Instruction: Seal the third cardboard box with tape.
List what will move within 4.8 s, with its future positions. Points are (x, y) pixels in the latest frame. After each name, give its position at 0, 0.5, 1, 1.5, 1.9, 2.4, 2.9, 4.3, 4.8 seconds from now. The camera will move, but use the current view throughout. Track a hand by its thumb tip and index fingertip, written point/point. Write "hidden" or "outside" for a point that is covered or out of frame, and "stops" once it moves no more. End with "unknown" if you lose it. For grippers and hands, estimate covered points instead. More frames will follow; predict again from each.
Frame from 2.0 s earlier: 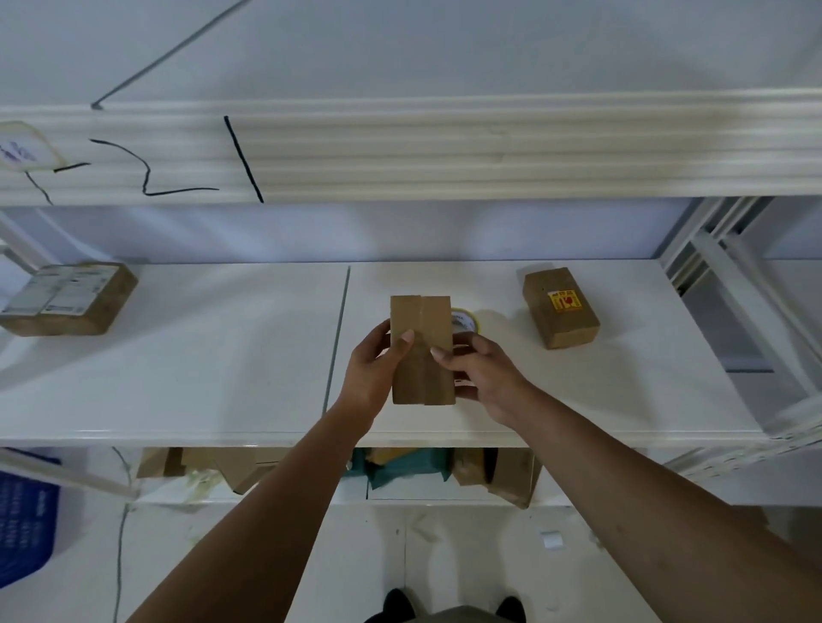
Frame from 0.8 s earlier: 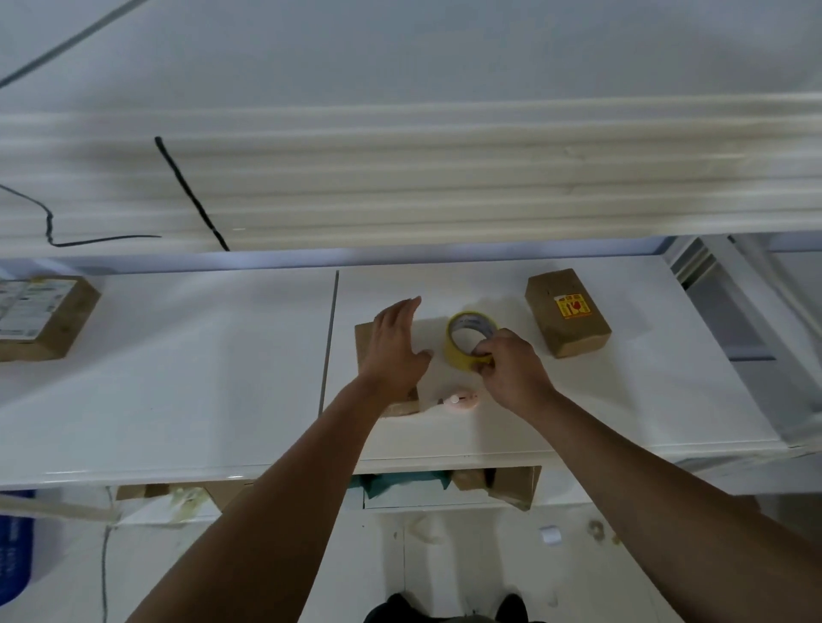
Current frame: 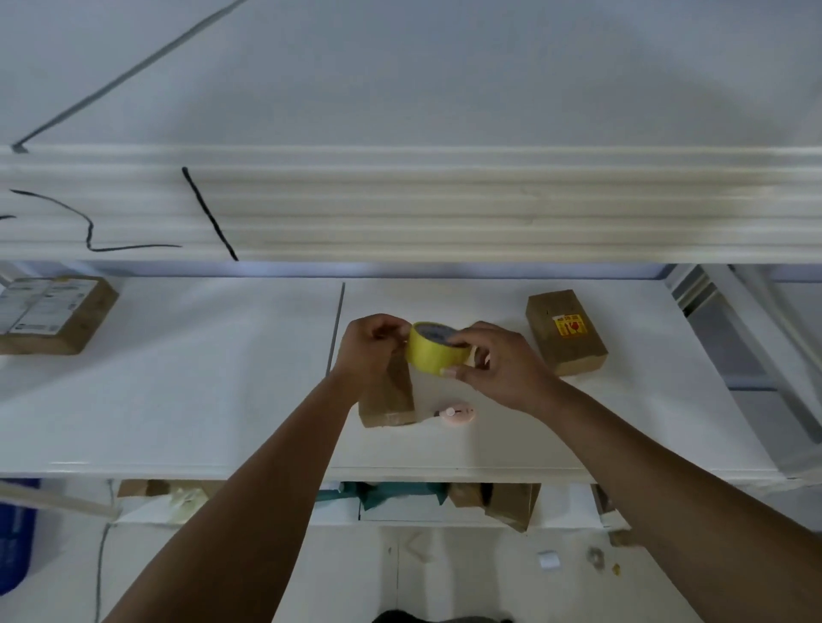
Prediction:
cardboard box with white shipping label: (387, 385) (387, 385) (387, 385) (387, 385) (384, 378) (390, 371) (380, 344) (392, 366) (390, 368)
yellow tape roll: (437, 348) (430, 356) (439, 369) (436, 377) (436, 378) (437, 378) (443, 351) (474, 368) (476, 363)
left hand: (394, 343)/(409, 334) (349, 350)/(360, 346) (346, 355)/(356, 365) (357, 359)/(352, 370) (353, 350)/(358, 361) (390, 340)/(368, 351) (369, 317)/(377, 336) (387, 346)/(380, 360) (385, 345)/(376, 359)
right hand: (445, 371)/(445, 344) (410, 344)/(451, 358) (397, 353)/(442, 362) (394, 370)/(431, 361) (392, 366)/(431, 369) (399, 363)/(435, 372) (434, 331)/(480, 347) (464, 401)/(463, 382) (450, 431)/(451, 415)

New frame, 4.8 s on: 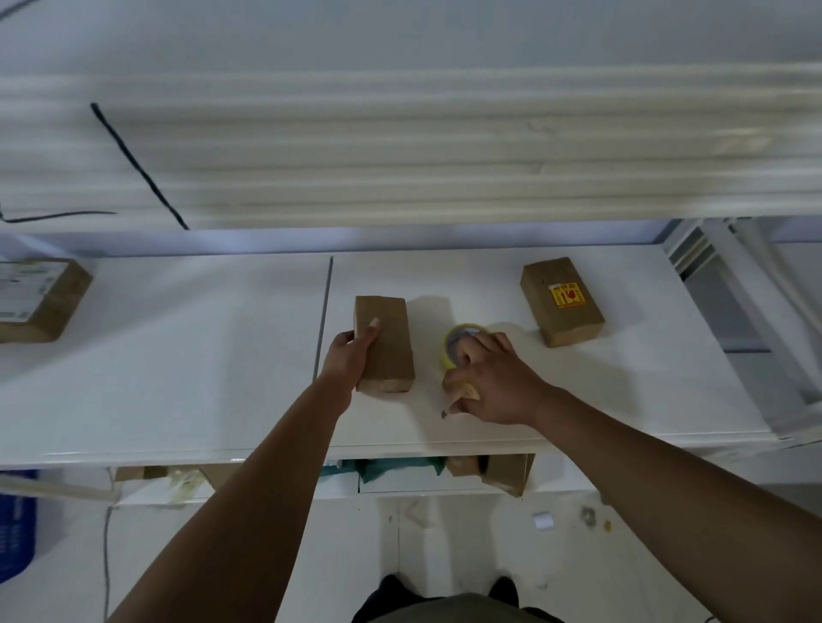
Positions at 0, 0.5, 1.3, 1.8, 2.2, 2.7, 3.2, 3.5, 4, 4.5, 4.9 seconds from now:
cardboard box with white shipping label: (383, 344) (385, 344) (379, 340) (375, 329) (403, 330) (409, 334) (406, 325) (398, 331) (376, 348) stops
yellow tape roll: (467, 351) (467, 351) (467, 351) (467, 351) (467, 351) (467, 351) (467, 351) (467, 351) (466, 335) (471, 333) (471, 324)
small pink box cutter: (455, 403) (444, 343) (428, 350) (430, 385) (437, 387) stops
left hand: (377, 321)/(368, 335) (379, 319)/(366, 332) (367, 318)/(361, 332) (364, 310)/(367, 318) (388, 310)/(388, 312) (366, 319)/(393, 315) (394, 299)/(399, 303) (373, 303)/(393, 314) (350, 321)/(350, 335) (427, 344)/(433, 299) (434, 318)/(443, 322)
right hand: (446, 406)/(447, 390) (439, 347)/(454, 348) (427, 354)/(436, 358) (425, 384)/(426, 371) (430, 304)/(422, 317) (448, 332)/(432, 318) (419, 308)/(429, 310) (406, 318)/(419, 318) (467, 371)/(457, 343) (471, 364)/(471, 350) (470, 353)/(466, 340)

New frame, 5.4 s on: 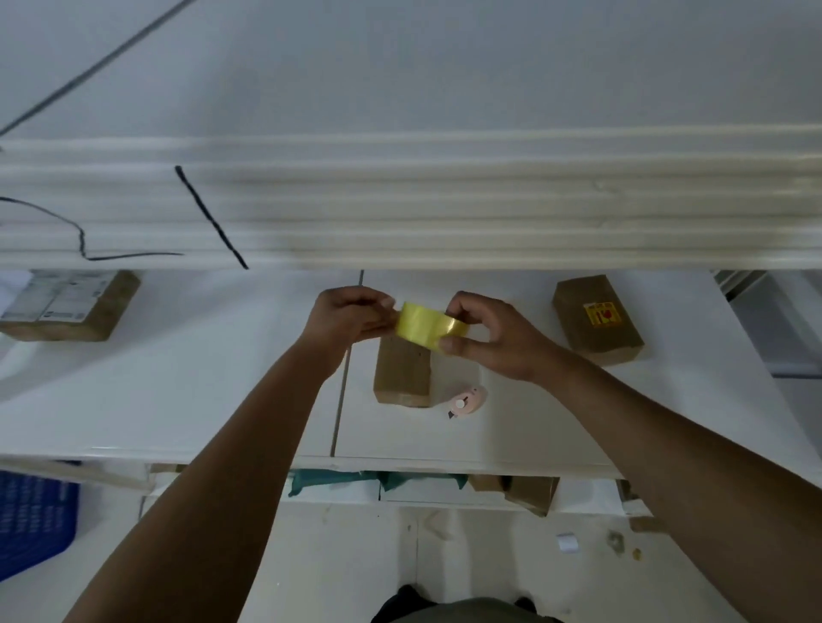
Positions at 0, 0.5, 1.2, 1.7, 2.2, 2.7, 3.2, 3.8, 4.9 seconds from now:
cardboard box with white shipping label: (403, 364) (403, 364) (403, 364) (403, 356) (404, 334) (409, 332) (424, 341) (416, 334) (417, 337)
yellow tape roll: (430, 326) (463, 343) (460, 360) (459, 362) (462, 331) (490, 344) (477, 341) (491, 338) (474, 344)
left hand: (385, 313)/(392, 305) (371, 333)/(372, 331) (371, 338)/(368, 337) (365, 348)/(377, 354) (378, 305)/(381, 320) (375, 312)/(394, 323) (422, 312)/(422, 323) (397, 326)/(409, 322) (388, 330)/(420, 334)
right hand: (439, 341)/(455, 335) (437, 342)/(461, 342) (416, 339)/(455, 347) (417, 338)/(452, 350) (437, 302)/(456, 327) (454, 328)/(510, 337) (437, 330)/(485, 340) (456, 323)/(507, 332) (442, 322)/(488, 331)

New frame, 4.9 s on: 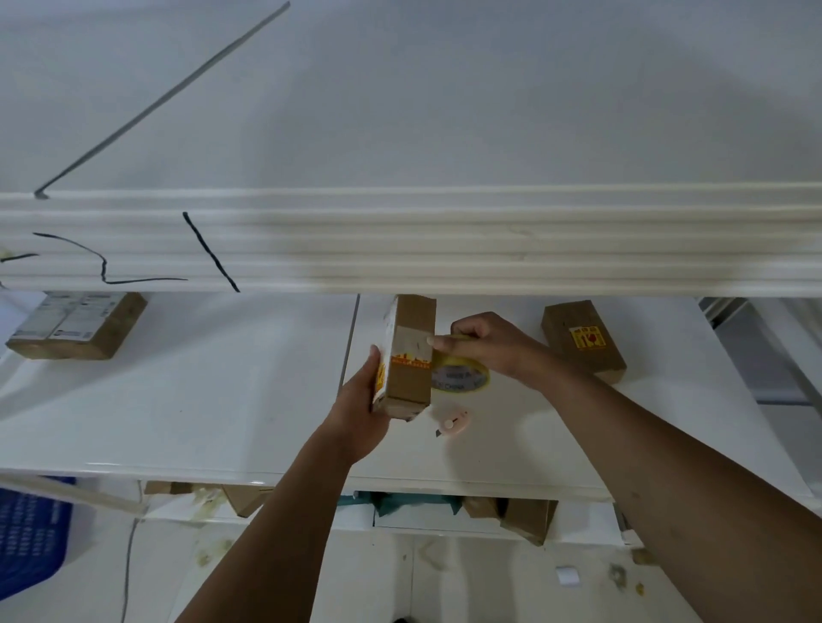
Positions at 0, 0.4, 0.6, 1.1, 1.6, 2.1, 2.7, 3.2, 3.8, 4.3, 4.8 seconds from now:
yellow tape roll: (459, 365) (454, 360) (450, 358) (468, 367) (460, 356) (465, 365) (465, 365) (488, 364) stops
small pink box cutter: (453, 423) (453, 423) (453, 423) (453, 423) (453, 423) (453, 423) (453, 423) (453, 423) (453, 423) (451, 425) (461, 361)
left hand: (379, 351)/(410, 355) (417, 332)/(405, 338) (425, 350)/(403, 341) (400, 344)/(402, 345) (387, 336)/(399, 346) (381, 341)/(408, 341) (413, 348)/(404, 334) (422, 354)/(402, 330) (446, 346)/(389, 332) (433, 346)/(393, 339) (432, 347)/(406, 347)
right hand: (428, 344)/(472, 353) (422, 341)/(459, 353) (431, 328)/(449, 356) (430, 350)/(486, 351) (436, 342)/(480, 350) (423, 346)/(466, 356) (443, 344)/(494, 353) (463, 359)/(505, 368) (462, 387)/(485, 377) (446, 421)/(445, 406) (456, 364)/(469, 371)

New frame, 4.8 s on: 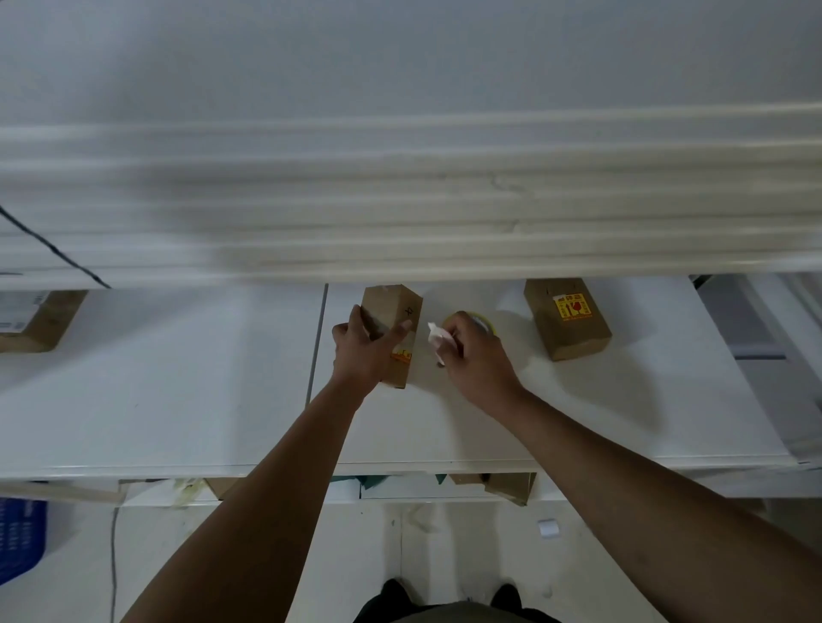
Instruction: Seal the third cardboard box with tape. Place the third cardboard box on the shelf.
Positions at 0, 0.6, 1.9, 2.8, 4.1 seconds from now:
cardboard box with white shipping label: (390, 334) (390, 335) (386, 345) (398, 354) (381, 376)
left hand: (409, 323)/(381, 324) (406, 324)/(381, 324) (374, 318)/(352, 316) (370, 331)/(373, 313) (347, 382)/(368, 362)
right hand: (436, 340)/(449, 348) (423, 345)/(428, 348) (410, 339)/(396, 332) (410, 334)/(402, 334) (400, 380)/(399, 347)

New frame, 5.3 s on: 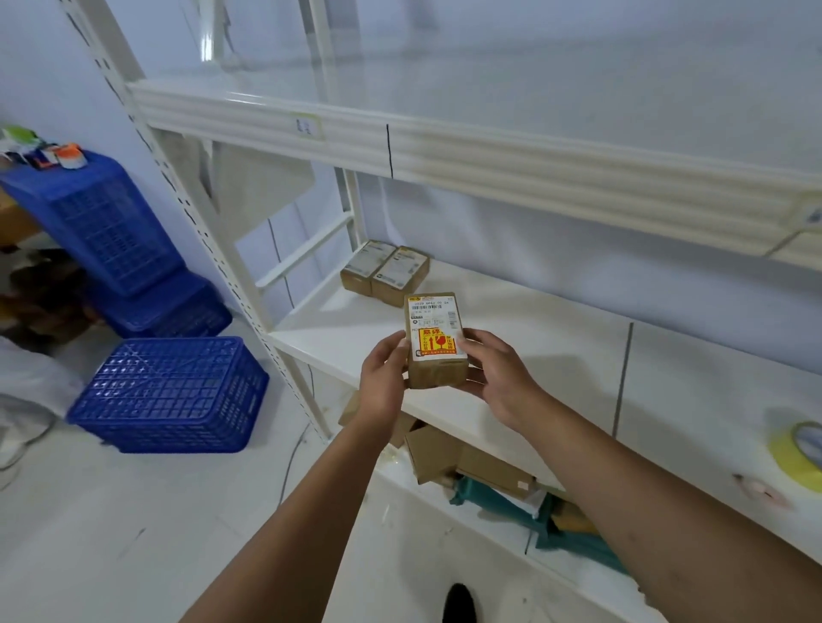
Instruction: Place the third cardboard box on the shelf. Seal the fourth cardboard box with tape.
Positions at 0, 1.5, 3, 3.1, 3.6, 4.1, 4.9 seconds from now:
cardboard box with white shipping label: (435, 339) (427, 282) (437, 289) (437, 289) hidden hidden hidden
left hand: (403, 346)/(414, 339) (411, 300)/(413, 271) (703, 431)/(703, 447) (770, 470)/(770, 487) outside outside outside
right hand: (459, 338)/(451, 333) (434, 301)/(435, 292) (731, 459)/(711, 452) (804, 508)/(779, 498) outside outside outside

